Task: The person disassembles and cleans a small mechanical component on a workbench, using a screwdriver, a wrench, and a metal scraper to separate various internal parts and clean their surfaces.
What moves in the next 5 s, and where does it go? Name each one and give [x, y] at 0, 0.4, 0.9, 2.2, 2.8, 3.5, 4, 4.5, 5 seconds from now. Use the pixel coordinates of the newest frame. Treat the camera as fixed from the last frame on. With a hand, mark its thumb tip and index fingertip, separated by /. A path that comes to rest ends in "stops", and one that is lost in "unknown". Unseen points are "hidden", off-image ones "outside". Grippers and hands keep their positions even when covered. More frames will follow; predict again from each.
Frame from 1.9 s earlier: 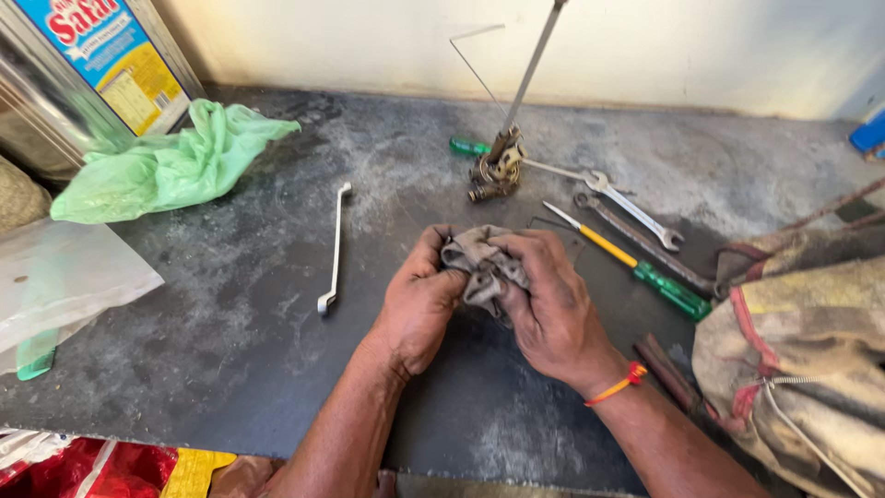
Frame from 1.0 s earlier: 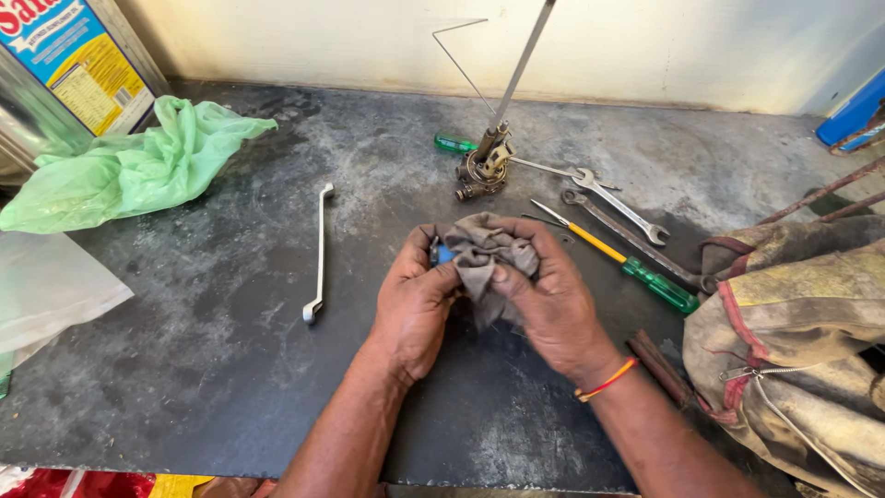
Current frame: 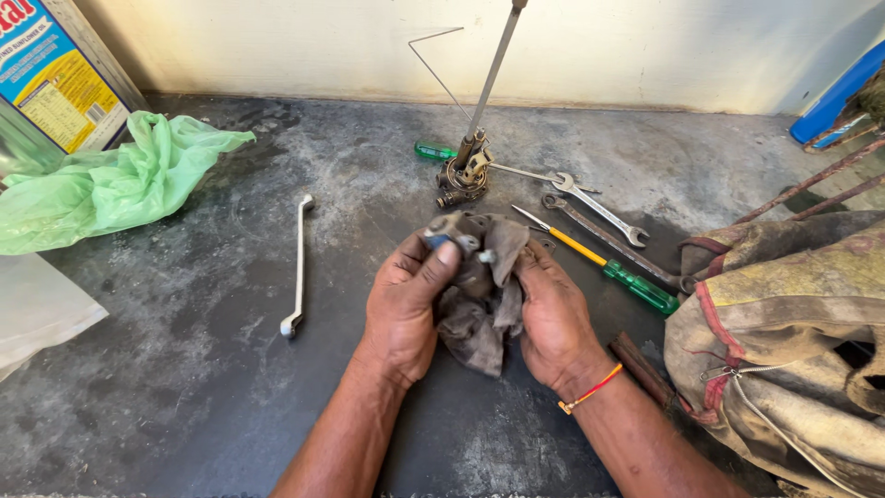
dirty grey rag: [483, 293] [514, 246] [487, 263] [552, 252] [558, 227] [442, 297] [332, 306] stops
blue and metal valve body: [451, 239] [447, 256] [441, 253] [483, 268] [409, 237] [366, 217] [423, 243] [417, 237] [464, 263]
dark domed metal cap: hidden [445, 295] hidden hidden [419, 273] [376, 258] [403, 270] [430, 282] hidden
yellow screwdriver shaft: [567, 241] [567, 241] [567, 241] [567, 241] [567, 241] [567, 241] [567, 241] [610, 169] [570, 211]
green screwdriver handle: [642, 288] [642, 288] [642, 288] [642, 288] [642, 288] [642, 288] [642, 288] [592, 270] [515, 283]
left hand: [454, 244]/[467, 227] [429, 232]/[457, 250] [444, 241]/[462, 252] [495, 292]/[472, 247] [398, 230]/[413, 223] [347, 211]/[367, 197] [427, 232]/[435, 227] [438, 242]/[433, 233] [512, 292]/[482, 258]
right hand: [521, 251]/[493, 236] [526, 239]/[530, 203] [483, 283]/[480, 249] [568, 211]/[564, 211] [559, 222]/[574, 199] [481, 273]/[493, 245] [549, 254]/[556, 235] [595, 215]/[595, 209] [550, 233]/[552, 229]

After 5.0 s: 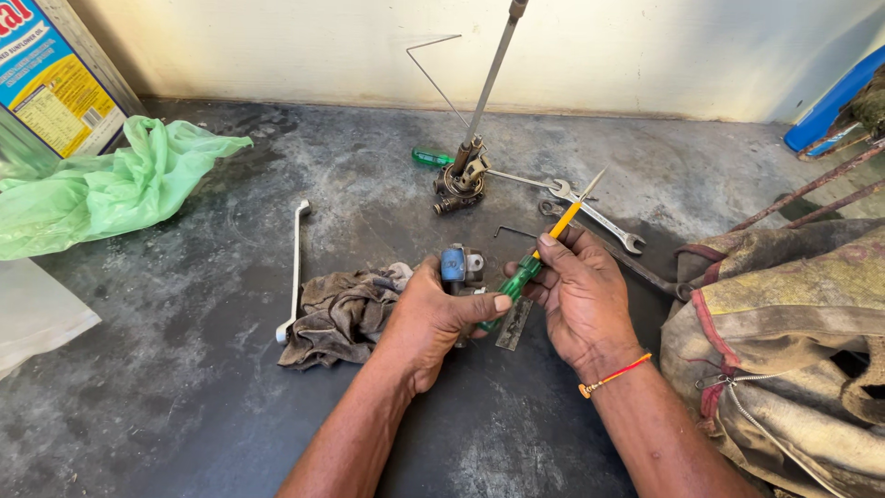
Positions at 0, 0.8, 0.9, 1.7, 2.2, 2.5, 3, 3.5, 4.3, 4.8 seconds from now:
blue and metal valve body: [460, 268] [439, 267] [417, 250] [427, 256] [431, 258] [428, 257] [431, 258] [386, 219] [401, 232] [406, 244]
dark domed metal cap: hidden hidden hidden hidden hidden hidden hidden [393, 259] [389, 268] [385, 277]
yellow screwdriver shaft: [567, 217] [620, 223] [582, 234] [613, 227] [578, 229] [571, 232] [567, 237] [534, 269] [460, 288] [470, 292]
green screwdriver handle: [510, 290] [502, 279] [477, 252] [477, 272] [476, 278] [473, 280] [475, 281] [531, 365] hidden hidden
left hand: [509, 299]/[478, 263] [477, 311]/[455, 263] [459, 283]/[435, 243] [457, 299]/[441, 243] [462, 303]/[443, 248] [461, 304]/[443, 250] [466, 305]/[448, 251] [387, 217]/[401, 204] [388, 224]/[409, 229] [381, 218]/[397, 269]
right hand: [547, 240]/[549, 235] [631, 203]/[645, 190] [598, 218]/[599, 204] [636, 209]/[607, 220] [566, 220]/[548, 226] [552, 227]/[543, 233] [540, 232]/[534, 248] [529, 238]/[503, 240] [469, 309]/[463, 276] [488, 300]/[475, 289]

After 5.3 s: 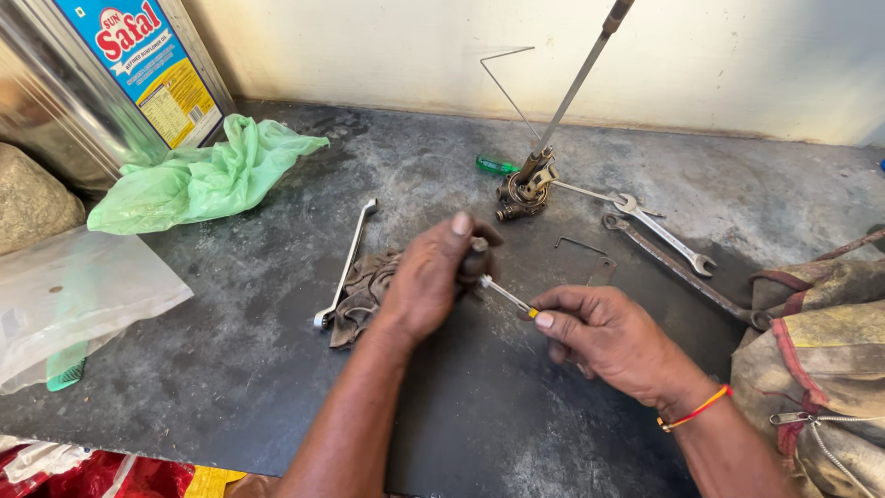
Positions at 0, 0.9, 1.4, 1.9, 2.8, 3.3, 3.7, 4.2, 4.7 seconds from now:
blue and metal valve body: [472, 274] [500, 258] [503, 262] [496, 248] [499, 251] [498, 241] [495, 247] [500, 254] [500, 254]
dark domed metal cap: [474, 257] [497, 252] [504, 255] [502, 250] stops
yellow screwdriver shaft: [526, 308] [560, 315] [576, 318] [569, 314] [569, 305] [566, 307] [560, 319] stops
green screwdriver handle: hidden [666, 353] [658, 359] [651, 358] [650, 348] [645, 348] [643, 375] stops
silver offset ring wrench: [348, 263] [348, 263] [351, 273] [477, 157] [607, 256] [609, 208] [638, 253] [599, 247] [568, 234]
left hand: [461, 214]/[494, 249] [518, 276]/[498, 249] [521, 275]/[501, 259] [517, 270]/[504, 237] [522, 263]/[500, 232] [517, 263]/[500, 229] [515, 268]/[503, 253] [516, 273]/[509, 232] [515, 271]/[511, 242]
right hand: [537, 316]/[523, 318] [475, 309]/[479, 294] [338, 253]/[340, 223] [435, 138]/[425, 113] [549, 247]/[518, 216] [597, 220]/[593, 207] [663, 272]/[641, 268] [638, 281]/[600, 236] [618, 250]/[580, 227]

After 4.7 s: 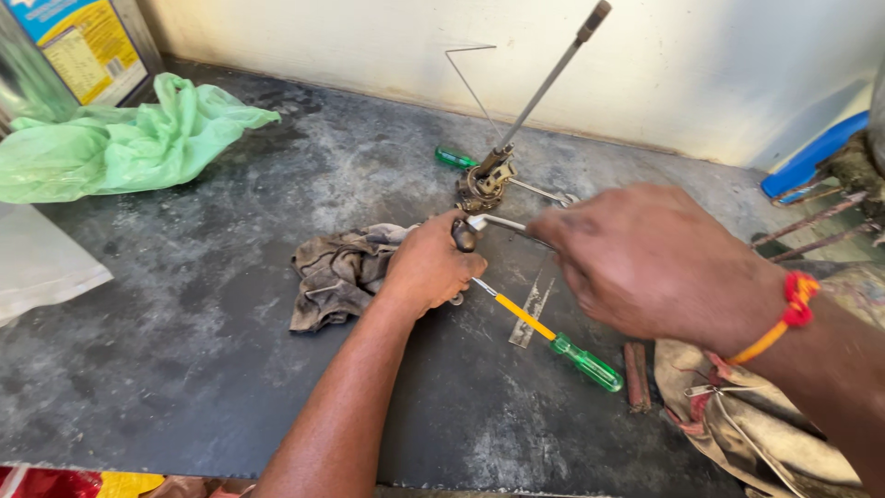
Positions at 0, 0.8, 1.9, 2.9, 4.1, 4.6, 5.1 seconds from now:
blue and metal valve body: [465, 246] [460, 242] [467, 260] [477, 269] [495, 275] [504, 303] [520, 324]
dark domed metal cap: [465, 238] [460, 235] [464, 255] [475, 265] [489, 271] [497, 298] [519, 319]
yellow screwdriver shaft: [519, 313] [514, 307] [516, 339] [523, 352] [549, 339] [557, 378] [568, 408]
green screwdriver handle: [588, 362] [582, 357] [584, 406] [588, 428] hidden [627, 446] [629, 481]
silver offset ring wrench: [532, 231] [487, 217] [530, 269] [527, 236] [595, 320] [549, 239] [487, 203]
left hand: [479, 264]/[475, 235] [476, 265]/[473, 222] [484, 283]/[479, 257] [499, 296]/[497, 268] [518, 299]/[507, 278] [525, 328]/[514, 305] [543, 350]/[529, 337]
right hand: [584, 247]/[548, 224] [529, 243]/[560, 88] [537, 295]/[516, 229] [542, 240]/[539, 226] [604, 315]/[585, 299] [568, 210]/[554, 216] [473, 223]/[490, 215]

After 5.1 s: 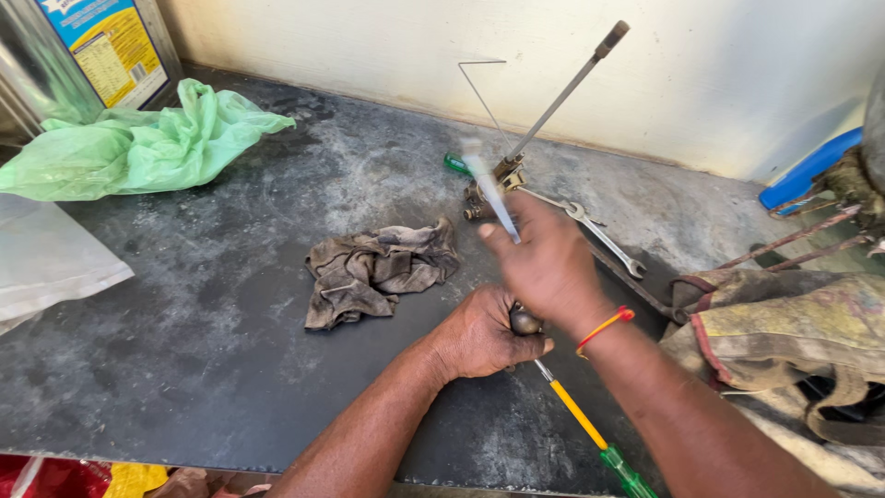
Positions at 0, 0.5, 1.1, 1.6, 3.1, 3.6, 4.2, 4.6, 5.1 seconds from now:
blue and metal valve body: [526, 325] [519, 300] [520, 314] hidden [525, 313] [523, 320] [523, 299] [516, 297] [471, 261]
dark domed metal cap: [524, 320] [514, 295] [517, 308] hidden [520, 307] [521, 314] [518, 294] [513, 290] [475, 256]
yellow screwdriver shaft: [571, 405] [558, 356] [575, 386] hidden [574, 389] [571, 397] [563, 364] [563, 372] [529, 323]
green screwdriver handle: [629, 474] [668, 442] [644, 452] [649, 446] [633, 456] [637, 471] [631, 454] [627, 443] [600, 374]
silver offset ring wrench: [498, 208] [596, 384] [545, 233] [525, 391] [592, 282] [478, 208] [614, 367] [627, 354] [565, 308]
left hand: [547, 349]/[533, 337] [542, 324]/[530, 306] [543, 341]/[535, 319] [537, 334]/[536, 309] [543, 344]/[536, 320] [550, 346]/[542, 328] [546, 327]/[540, 301] [541, 318]/[531, 294] [508, 270]/[487, 240]
right hand: [483, 227]/[499, 220] [565, 357]/[557, 325] [528, 204]/[524, 215] [490, 373]/[492, 347] [619, 268]/[595, 268] [462, 233]/[481, 212] [581, 334]/[567, 309] [582, 307]/[578, 290] [574, 309]/[550, 289]

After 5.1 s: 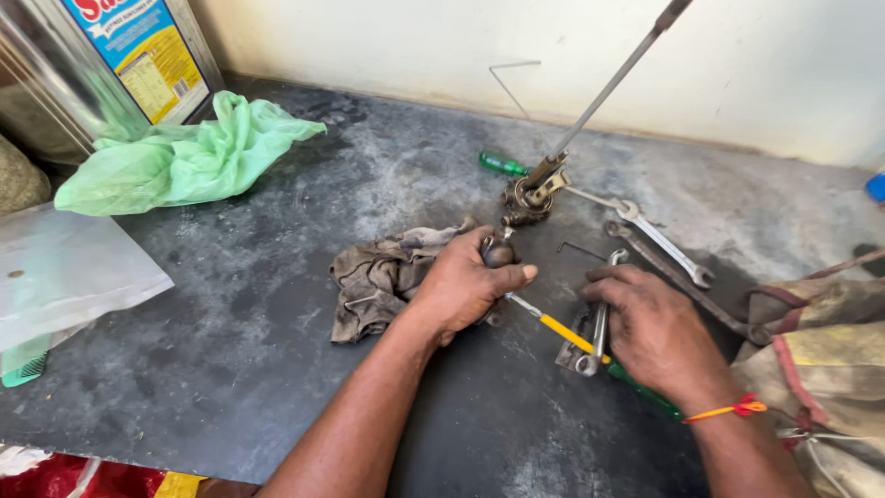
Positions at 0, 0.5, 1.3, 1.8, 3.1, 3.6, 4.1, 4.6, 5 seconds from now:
blue and metal valve body: [495, 260] [476, 292] [494, 304] [494, 304] [491, 304] [500, 294] [505, 300] [494, 303] [493, 304]
dark domed metal cap: [499, 255] [476, 246] [449, 235] [455, 239] hidden hidden hidden [464, 250] [464, 250]
yellow screwdriver shaft: [561, 329] [548, 315] [581, 324] [578, 328] [561, 321] [563, 320] [573, 323] stops
green screwdriver handle: [644, 390] hidden hidden hidden hidden hidden [700, 376] stops
silver offset ring wrench: [602, 314] [622, 260] stops
thin dark ring: hidden hidden [503, 283] [503, 285] [501, 284] [501, 284] [458, 282] [424, 281] hidden
left hand: [536, 270]/[514, 237] [475, 208]/[489, 228] [424, 206]/[479, 230] [431, 202]/[485, 236] [478, 242]/[424, 229] [515, 311]/[496, 278] [508, 268]/[490, 271] [423, 271]/[419, 262] [466, 286]/[449, 254]
right hand: [615, 311]/[587, 289] [559, 338]/[548, 304] [565, 341]/[570, 316] [554, 340]/[566, 320] [569, 319]/[575, 300] [565, 318]/[570, 300] [549, 328]/[557, 313] stops

